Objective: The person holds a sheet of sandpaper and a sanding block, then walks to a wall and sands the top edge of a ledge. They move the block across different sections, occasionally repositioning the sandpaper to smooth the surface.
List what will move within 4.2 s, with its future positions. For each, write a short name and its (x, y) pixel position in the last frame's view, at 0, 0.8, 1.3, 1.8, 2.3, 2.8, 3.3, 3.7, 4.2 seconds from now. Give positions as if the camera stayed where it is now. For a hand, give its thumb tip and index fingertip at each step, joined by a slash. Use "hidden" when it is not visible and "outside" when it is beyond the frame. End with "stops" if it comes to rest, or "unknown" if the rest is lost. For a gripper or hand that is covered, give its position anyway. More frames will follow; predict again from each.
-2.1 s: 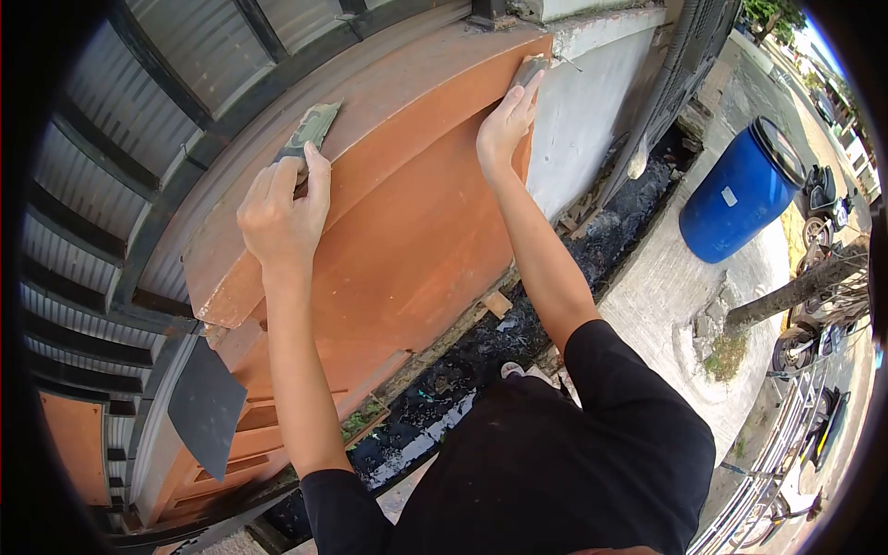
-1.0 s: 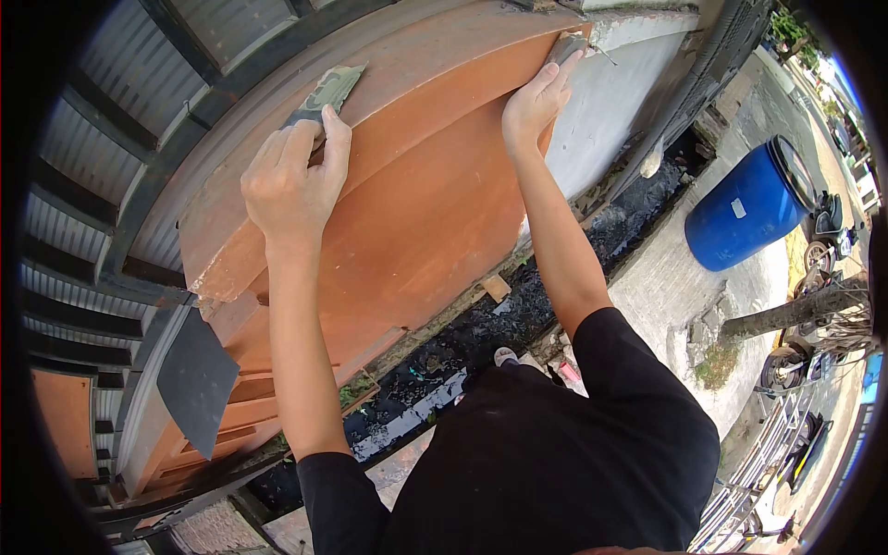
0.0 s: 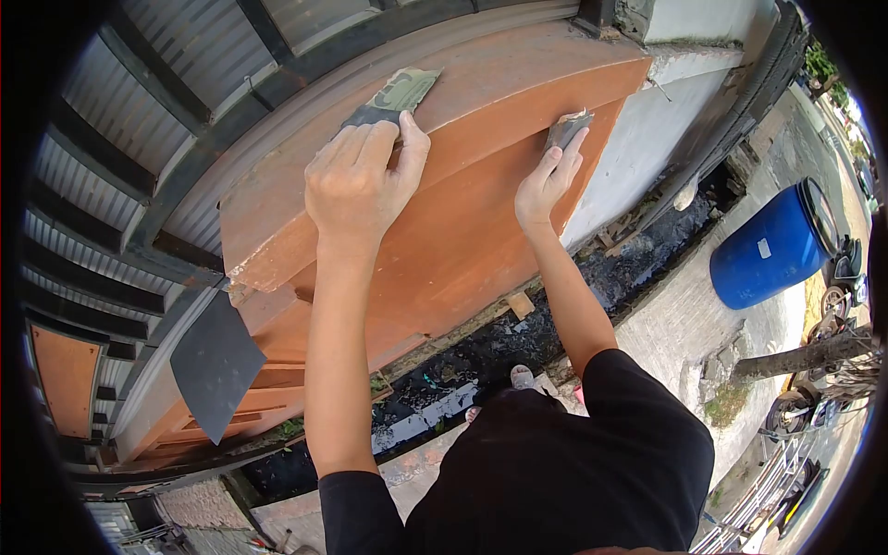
gray rectangular sanding block: (566, 133) (634, 70) (627, 81) (572, 123) (568, 128) (631, 79) (631, 69) (526, 38) (505, 62)
small worn piece of sandpaper: (393, 100) (393, 100) (393, 100) (393, 100) (393, 100) (393, 100) (393, 100) (401, 108) (385, 75)
left hand: (402, 118)/(389, 156) (399, 119)/(389, 151) (403, 117)/(392, 154) (404, 116)/(390, 157) (405, 116)/(392, 154) (419, 125)/(406, 118) (431, 125)/(392, 98) (421, 150)/(397, 111) (359, 99)/(357, 89)
right hand: (556, 149)/(585, 129) (627, 77)/(641, 80) (615, 87)/(623, 93) (555, 130)/(576, 127) (554, 134)/(574, 127) (617, 81)/(634, 84) (614, 79)/(628, 80) (552, 54)/(547, 34) (522, 71)/(513, 49)

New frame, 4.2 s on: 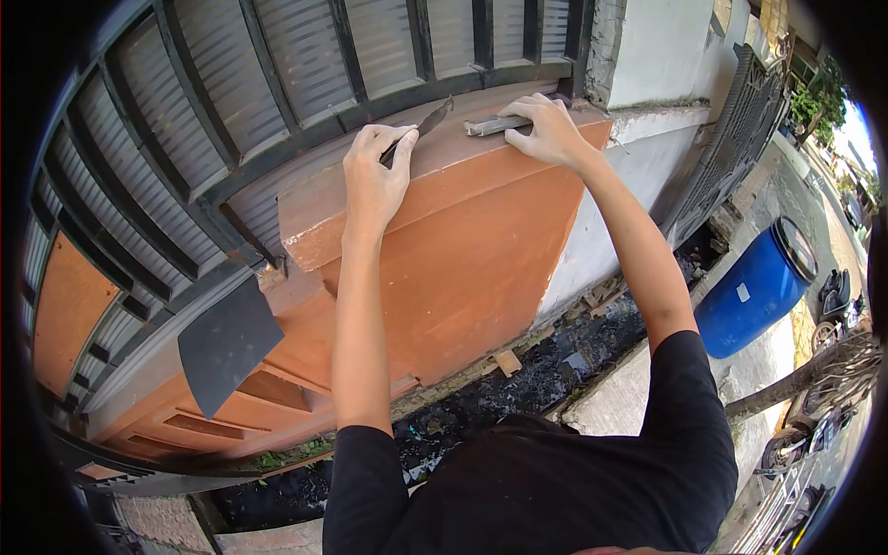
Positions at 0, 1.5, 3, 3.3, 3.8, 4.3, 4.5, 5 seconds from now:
small worn piece of sandpaper: (423, 125) (577, 147) (595, 142) (605, 146) (569, 149) (554, 155) (591, 135) (537, 163)
left hand: (409, 135)/(407, 129) (433, 146)/(421, 155) (428, 150)/(421, 171) stops
right hand: (510, 132)/(506, 117) (569, 166)/(580, 145) (575, 170)/(595, 138) (581, 171)/(596, 143) (556, 186)/(571, 150) (547, 195)/(556, 152) (573, 164)/(591, 130) (536, 202)/(541, 158)

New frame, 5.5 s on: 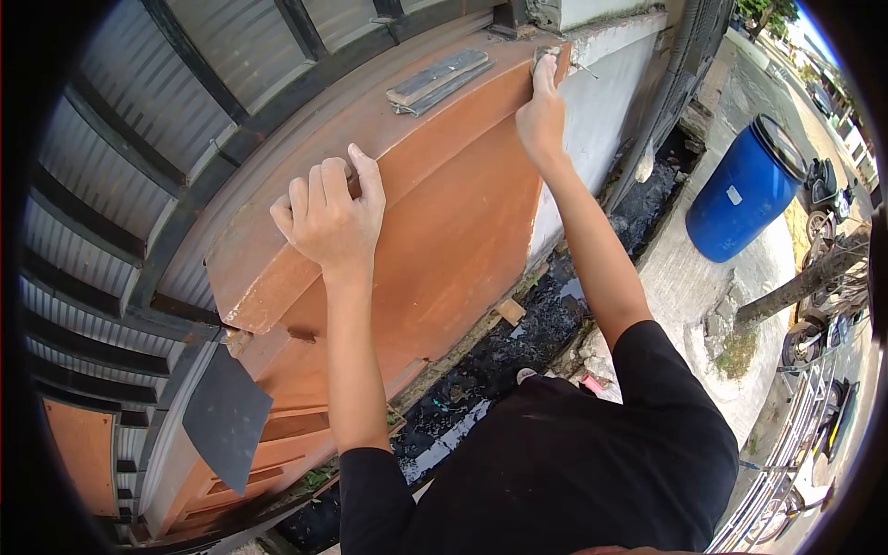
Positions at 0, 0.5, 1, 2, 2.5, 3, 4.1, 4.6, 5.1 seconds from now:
small worn piece of sandpaper: (545, 61) (562, 61) (497, 118) (450, 145) (446, 158) (496, 171) (483, 104) (394, 190) (414, 138)
left hand: (349, 148)/(350, 180) (346, 149)/(347, 180) (349, 148)/(349, 180) (348, 151)/(349, 183) (346, 152)/(347, 183) (345, 155)/(345, 187) (340, 156)/(334, 170) (360, 218)/(346, 226) (324, 305)/(330, 317)
right hand: (540, 102)/(549, 56) (540, 98)/(554, 55) (498, 169)/(497, 116) (460, 185)/(447, 140) (456, 195)/(439, 151) (502, 181)/(509, 149) (472, 141)/(469, 103) (396, 231)/(373, 202) (416, 192)/(394, 141)

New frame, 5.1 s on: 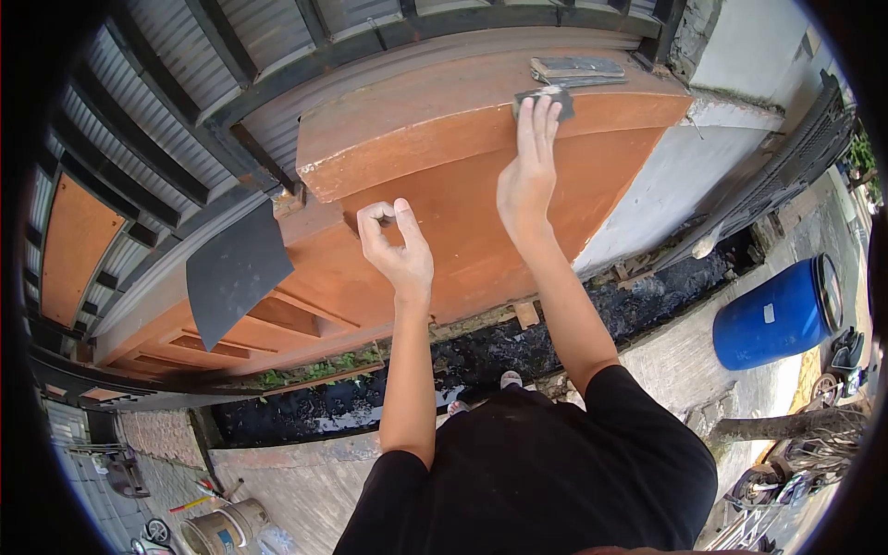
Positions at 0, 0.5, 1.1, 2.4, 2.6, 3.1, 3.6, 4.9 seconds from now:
small worn piece of sandpaper: (542, 105) (494, 102) (442, 110) (429, 145) (393, 158) (391, 162) (432, 138) (453, 287)
left hand: (397, 202)/(396, 216) (424, 206)/(415, 222) (403, 216)/(417, 228) (318, 210)/(305, 195) (320, 198)/(317, 200) (316, 196)/(317, 205) (294, 203)/(311, 198) (427, 271)/(423, 253)
right hand: (522, 150)/(527, 98) (493, 160)/(477, 105) (440, 166)/(410, 118) (443, 184)/(403, 166) (416, 190)/(371, 178) (418, 194)/(375, 182) (452, 176)/(409, 158) (463, 270)/(465, 245)

